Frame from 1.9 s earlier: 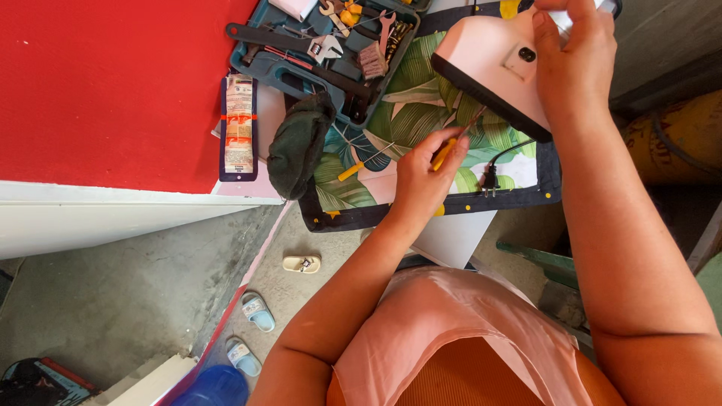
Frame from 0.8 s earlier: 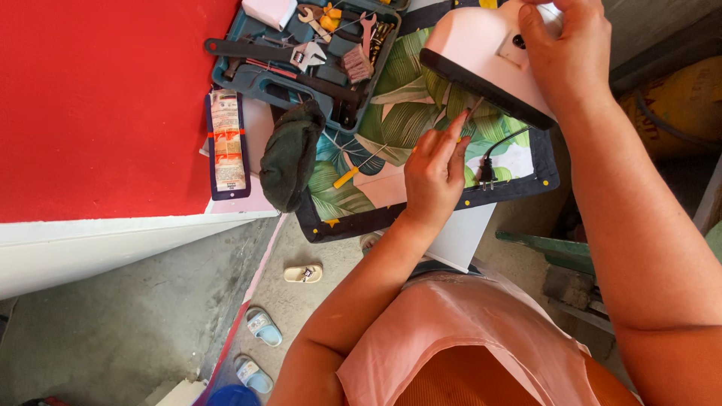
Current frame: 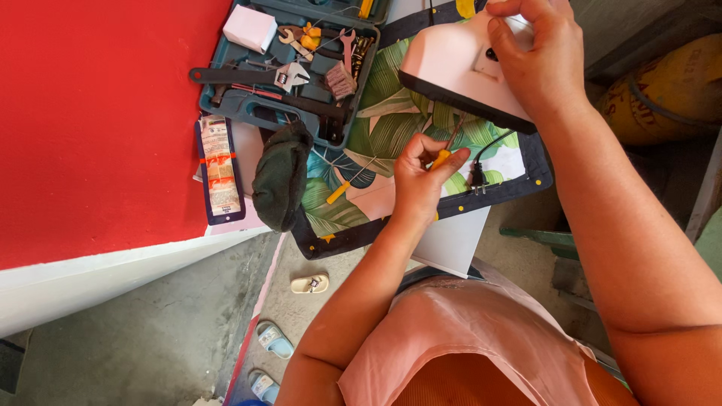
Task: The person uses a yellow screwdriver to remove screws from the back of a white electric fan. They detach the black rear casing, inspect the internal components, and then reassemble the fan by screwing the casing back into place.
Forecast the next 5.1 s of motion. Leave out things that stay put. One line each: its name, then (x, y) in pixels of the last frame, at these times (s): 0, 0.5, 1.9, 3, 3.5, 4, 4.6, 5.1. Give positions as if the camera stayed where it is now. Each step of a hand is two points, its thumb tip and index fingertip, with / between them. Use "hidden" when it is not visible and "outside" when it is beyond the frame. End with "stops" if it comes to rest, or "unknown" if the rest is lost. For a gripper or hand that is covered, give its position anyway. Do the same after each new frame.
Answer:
white electric fan: (465, 62) (472, 64) (471, 71) (476, 91) (481, 84) (477, 75) (477, 72) (472, 86)
yellow-handled screwdriver: (444, 155) (444, 165) (452, 139) (335, 184) stops
black fan base cover: (463, 104) (468, 109) (468, 110) (441, 157) (434, 168) (410, 158) (432, 147) (429, 133)
left hand: (462, 150)/(450, 152) (440, 151)/(459, 170) (450, 158)/(445, 142) (415, 137)/(421, 133) (373, 151)/(436, 113) (376, 118)/(406, 87) (395, 118)/(406, 103) (459, 134)/(427, 126)
right hand: (501, 27)/(499, 12) (503, 34)/(504, 18) (502, 29)/(510, 15) (476, 64)/(505, 21) (519, 69)/(509, 38) (550, 35)/outside (526, 5)/outside (519, 1)/(496, 7)

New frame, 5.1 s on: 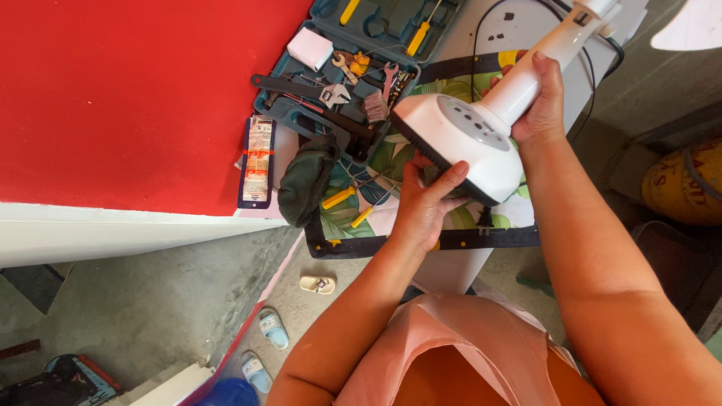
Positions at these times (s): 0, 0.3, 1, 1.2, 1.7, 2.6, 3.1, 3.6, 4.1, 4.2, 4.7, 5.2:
white electric fan: (483, 126) (495, 128) (482, 123) (483, 117) (475, 131) (476, 129) (477, 129) (475, 131) (476, 130) (476, 131) (475, 131) (481, 107)
black fan base cover: (438, 161) (457, 157) (444, 199) (439, 177) (435, 208) (440, 207) (440, 208) (440, 210) (440, 209) (440, 210) (439, 211) (460, 160)
left hand: (457, 167)/(436, 155) (480, 174)/(435, 117) (431, 177)/(442, 168) (436, 177)/(446, 167) (427, 198)/(434, 197) (426, 197)/(435, 198) (426, 196)/(433, 198) (425, 197)/(432, 201) (426, 198)/(433, 200) (425, 198)/(433, 201) (428, 198)/(432, 199) (448, 166)/(459, 146)
right hand: (538, 59)/(520, 60) (544, 70)/(528, 71) (495, 94)/(547, 69) (454, 187)/(495, 122) (446, 218)/(461, 153) (452, 213)/(475, 154) (451, 211)/(482, 157) (450, 214)/(484, 159) (448, 218)/(475, 154) (448, 219)/(468, 155) (448, 218)/(471, 152) (459, 174)/(487, 111)

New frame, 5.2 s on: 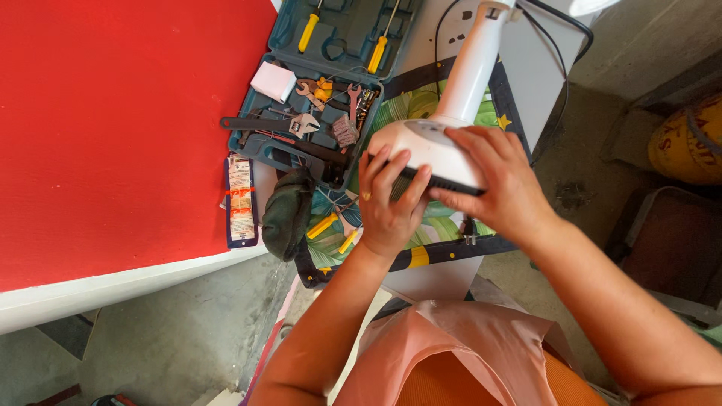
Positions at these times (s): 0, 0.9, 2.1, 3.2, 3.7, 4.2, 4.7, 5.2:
white electric fan: (446, 126) (462, 108) (478, 109) (459, 116) (457, 120) (457, 119) (455, 114) (456, 112)
black fan base cover: (434, 183) (461, 165) (469, 149) (460, 170) (423, 182) (429, 176) (428, 183) (427, 177)
left hand: (426, 186)/(429, 172) (441, 164)/(439, 128) (448, 160)/(458, 119) (469, 181)/(466, 151) (461, 183)/(374, 150) (463, 193)/(381, 152) (448, 198)/(362, 150) (453, 192)/(365, 148)
right hand: (435, 198)/(452, 131) (462, 127)/(458, 102) (483, 162)/(499, 137) (446, 87)/(454, 96) (463, 72)/(482, 63) (464, 72)/(470, 68) (465, 73)/(471, 71) (462, 71)/(474, 75)

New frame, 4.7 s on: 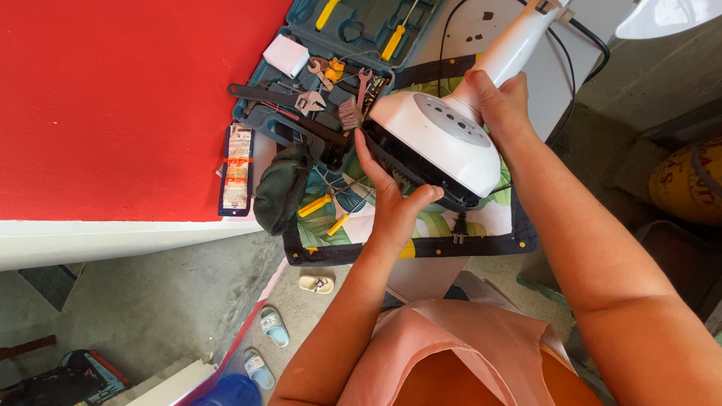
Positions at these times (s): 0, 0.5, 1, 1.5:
white electric fan: (457, 115) (458, 114) (468, 103) (467, 95)
black fan base cover: (417, 173) (417, 166) (416, 159) (424, 152)
left hand: (434, 189)/(359, 131) (440, 183)/(362, 130) (451, 177)/(365, 127) (463, 161)/(369, 116)
right hand: (472, 76)/(479, 76) (470, 73)/(481, 80) (467, 71)/(480, 83) (467, 71)/(459, 85)

